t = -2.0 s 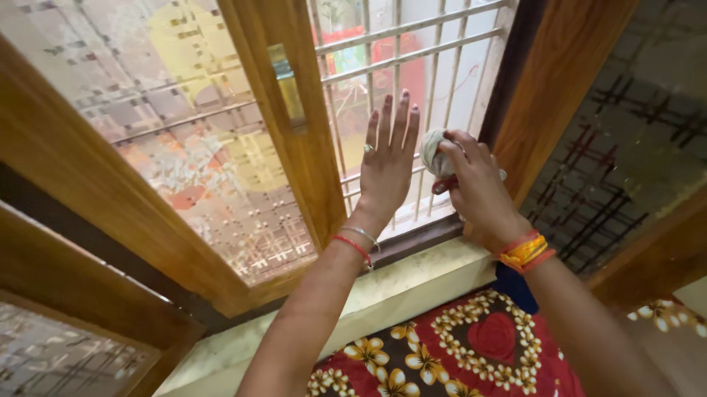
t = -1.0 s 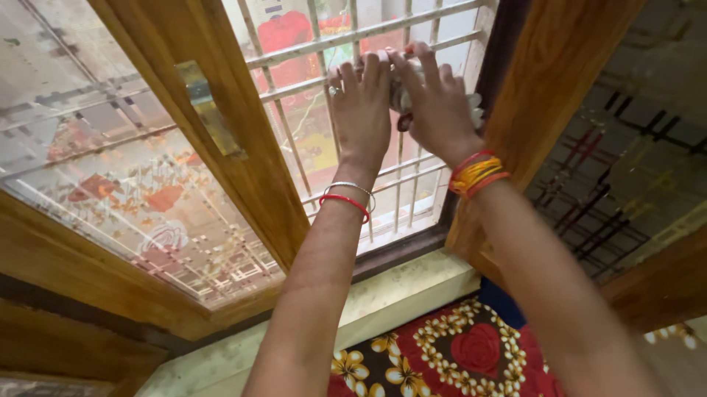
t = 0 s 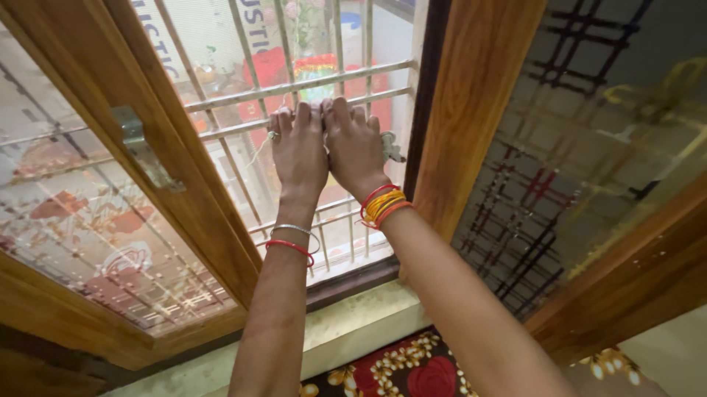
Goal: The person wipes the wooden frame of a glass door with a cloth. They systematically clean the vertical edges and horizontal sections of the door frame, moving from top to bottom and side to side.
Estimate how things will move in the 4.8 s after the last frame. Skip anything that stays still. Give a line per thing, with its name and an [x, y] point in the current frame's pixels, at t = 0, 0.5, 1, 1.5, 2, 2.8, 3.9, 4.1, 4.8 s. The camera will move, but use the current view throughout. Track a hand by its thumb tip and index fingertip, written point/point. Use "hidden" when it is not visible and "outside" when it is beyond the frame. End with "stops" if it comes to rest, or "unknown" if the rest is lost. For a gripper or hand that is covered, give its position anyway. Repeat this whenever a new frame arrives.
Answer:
grey-white cleaning cloth: [387, 146] [384, 147] [338, 92] outside hidden hidden hidden hidden hidden
left hand: [318, 136]/[316, 107] [313, 137]/[313, 103] [319, 128]/[294, 82] outside outside outside outside outside outside
right hand: [333, 138]/[330, 102] [328, 132]/[323, 97] [359, 116]/[327, 68] outside unknown

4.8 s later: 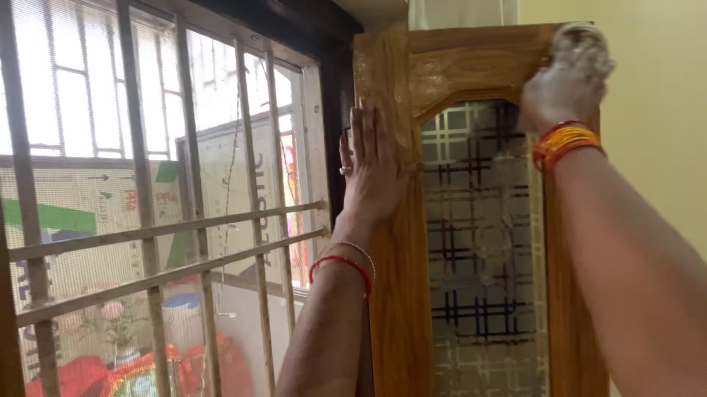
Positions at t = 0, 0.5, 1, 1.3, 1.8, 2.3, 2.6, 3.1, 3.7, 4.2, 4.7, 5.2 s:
grey-white cleaning cloth: [579, 46] [372, 62] [545, 67] [380, 97] [564, 85] [390, 96] [566, 92] [560, 90] [480, 87] [551, 94] [471, 151] [372, 223]
left hand: [418, 163]/[374, 107] [412, 167]/[367, 111] [411, 169]/[363, 112] [419, 170]/[365, 118] [407, 175]/[359, 119] [405, 177]/[365, 124] [408, 181]/[361, 124] [410, 184]/[361, 127] [413, 185]/[367, 129] [411, 183]/[364, 125] [396, 180]/[364, 129] [334, 203]/[344, 148]
right hand: [529, 75]/[561, 35] [379, 92]/[357, 64] [526, 101]/[531, 68] [393, 129]/[366, 103] [530, 106]/[556, 78] [396, 117]/[388, 89] [536, 107]/[547, 82] [528, 122]/[551, 89] [468, 125]/[464, 84] [520, 120]/[531, 105] unknown

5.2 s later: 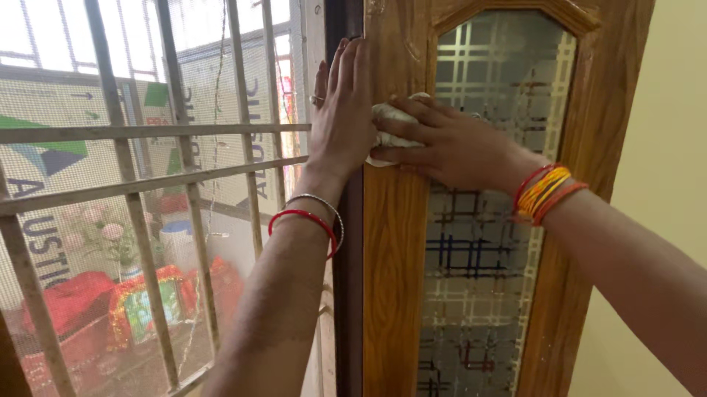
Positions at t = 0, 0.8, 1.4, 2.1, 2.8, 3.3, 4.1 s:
grey-white cleaning cloth: [393, 130] [394, 132] [360, 8] outside outside outside [615, 2]
left hand: [351, 111]/[363, 40] [366, 101]/[375, 24] [407, 85]/[385, 13] [413, 107]/[395, 43] [427, 114]/[393, 45] [420, 124]/[389, 54] [419, 115]/[398, 47]
right hand: [403, 170]/[372, 154] [392, 174]/[371, 147] [374, 51]/outside [529, 24]/[552, 0] [572, 18]/outside [504, 8]/outside [588, 23]/outside

